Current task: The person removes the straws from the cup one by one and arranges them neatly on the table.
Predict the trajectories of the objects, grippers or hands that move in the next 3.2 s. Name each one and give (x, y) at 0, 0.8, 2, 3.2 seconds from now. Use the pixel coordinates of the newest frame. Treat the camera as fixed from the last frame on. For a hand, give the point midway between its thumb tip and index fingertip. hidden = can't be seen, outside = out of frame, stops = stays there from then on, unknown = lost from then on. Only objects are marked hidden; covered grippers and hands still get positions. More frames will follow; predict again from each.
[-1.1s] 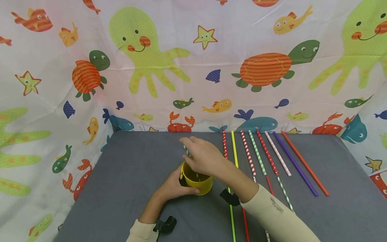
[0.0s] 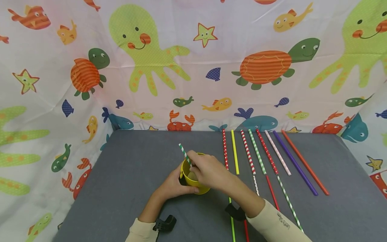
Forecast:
dark green and white striped straw: (189, 161) (212, 145) (281, 183) (305, 208)
right hand: (190, 165) (211, 147) (275, 175) (301, 200)

